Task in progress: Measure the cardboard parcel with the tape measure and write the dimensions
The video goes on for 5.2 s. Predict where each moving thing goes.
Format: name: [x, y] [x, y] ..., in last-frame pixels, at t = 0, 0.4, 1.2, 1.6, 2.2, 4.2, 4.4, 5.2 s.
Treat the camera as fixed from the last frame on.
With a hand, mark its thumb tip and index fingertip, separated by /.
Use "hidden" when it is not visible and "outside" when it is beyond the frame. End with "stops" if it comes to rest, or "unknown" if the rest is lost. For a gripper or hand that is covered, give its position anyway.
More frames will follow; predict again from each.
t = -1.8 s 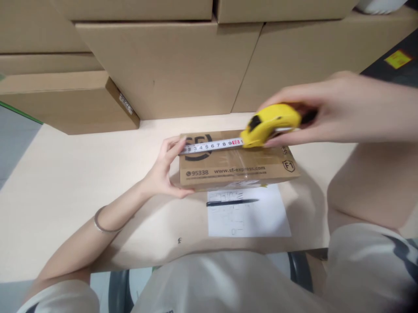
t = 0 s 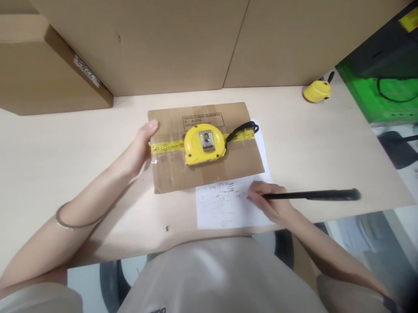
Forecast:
small cardboard parcel with yellow tape: [204, 148] [204, 149] [203, 150] [204, 150] [204, 149] hidden hidden [204, 162]
yellow tape measure with black strap: [204, 144] [204, 144] [204, 144] [204, 144] [204, 144] [204, 144] [204, 144] [160, 143]
black pen: [307, 195] [276, 215] [274, 225] [274, 217] [274, 221] [228, 201] [222, 200] [222, 200]
right hand: [249, 192]/[250, 199] [232, 197]/[238, 202] [233, 198]/[241, 206] [233, 197]/[240, 205] [234, 198]/[242, 206] [259, 200]/[256, 204] [249, 208]/[252, 204] [164, 158]/[150, 131]

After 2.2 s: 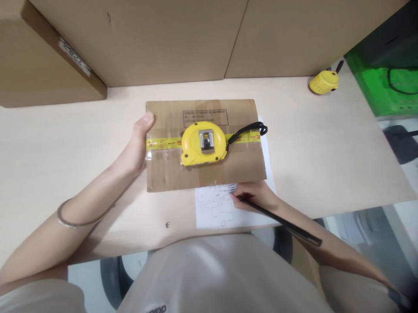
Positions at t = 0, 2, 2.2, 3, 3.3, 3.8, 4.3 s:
small cardboard parcel with yellow tape: [204, 144] hidden hidden [205, 158] [206, 151] stops
yellow tape measure with black strap: [204, 143] [204, 143] [204, 143] [158, 137] [209, 134] [293, 124] [166, 138]
black pen: [277, 218] [229, 198] [222, 198] stops
right hand: [235, 195]/[243, 203] [261, 197]/[257, 200] [252, 205]/[255, 202] [162, 154]/[146, 124] [197, 153]/[199, 129] [273, 142]/[285, 124] [154, 151]/[162, 129]

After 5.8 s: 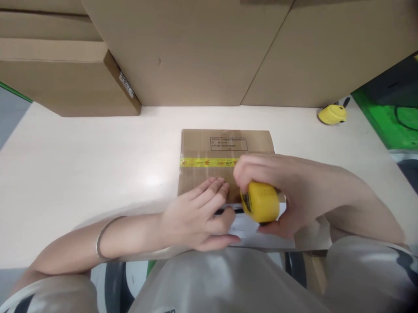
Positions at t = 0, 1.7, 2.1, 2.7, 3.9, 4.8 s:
small cardboard parcel with yellow tape: [227, 161] [230, 162] [265, 146] [242, 164] [235, 159] [228, 160]
yellow tape measure with black strap: [261, 202] [292, 164] outside [215, 125] [237, 93] [227, 159]
left hand: [241, 244]/[233, 209] [184, 136]/[198, 140] [199, 188]/[194, 125] [193, 187]/[179, 124] [190, 173]/[180, 116] [187, 139]/[189, 129]
right hand: [262, 222]/[251, 194] [285, 146]/[268, 151] outside/[363, 100] [205, 147]/[214, 131] [224, 144]/[213, 84] [248, 213]/[266, 212]

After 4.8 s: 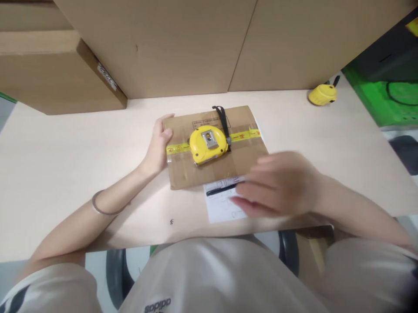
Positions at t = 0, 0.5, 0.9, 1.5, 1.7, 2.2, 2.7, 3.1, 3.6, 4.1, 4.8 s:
black pen: [229, 188] [254, 219] [274, 197] [276, 212] [277, 211] [258, 228] [270, 215] [271, 220] [269, 221] [268, 220] [271, 214]
left hand: [169, 127]/[173, 118] [170, 126]/[171, 128] [174, 126]/[176, 126] [171, 126]/[177, 124] [171, 127]/[177, 126] [171, 127]/[179, 125] [172, 126]/[178, 128] [170, 127]/[179, 126] [170, 127]/[181, 129] [170, 127]/[182, 128] [173, 125]/[183, 124]
right hand: [227, 192]/[247, 191] [257, 189]/[255, 197] [239, 194]/[245, 194] [235, 191]/[249, 198] [236, 189]/[247, 197] [239, 189]/[243, 199] [237, 189]/[243, 196] [239, 190]/[244, 198] [237, 189]/[244, 197] stops

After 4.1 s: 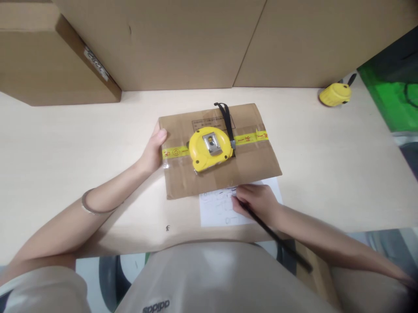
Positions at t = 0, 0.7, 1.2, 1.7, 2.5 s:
yellow tape measure with black strap: [210, 148] [210, 148] [210, 148] [210, 148] [195, 139]
black pen: [273, 234] [276, 226] [282, 223] [265, 217] [220, 200]
left hand: [167, 128]/[181, 128] [171, 126]/[182, 123] [172, 127]/[186, 121] [173, 125]/[187, 120] [148, 125]/[177, 124]

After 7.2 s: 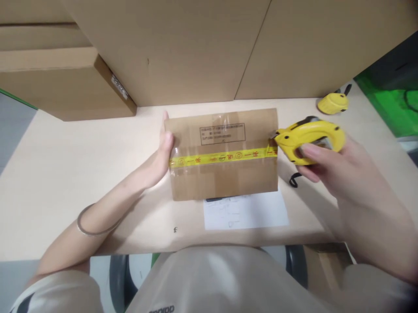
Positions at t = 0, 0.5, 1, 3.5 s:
small cardboard parcel with yellow tape: [223, 155] [221, 144] [220, 151] hidden
yellow tape measure with black strap: [311, 142] [308, 71] [205, 120] [216, 146]
black pen: [221, 199] [221, 199] [221, 199] [267, 238]
left hand: [165, 134]/[169, 108] [183, 190]/[157, 128] [179, 188]/[160, 136] unknown
right hand: [293, 145]/[297, 141] [275, 98]/[281, 60] [196, 138]/[202, 122] [255, 205]/[256, 215]

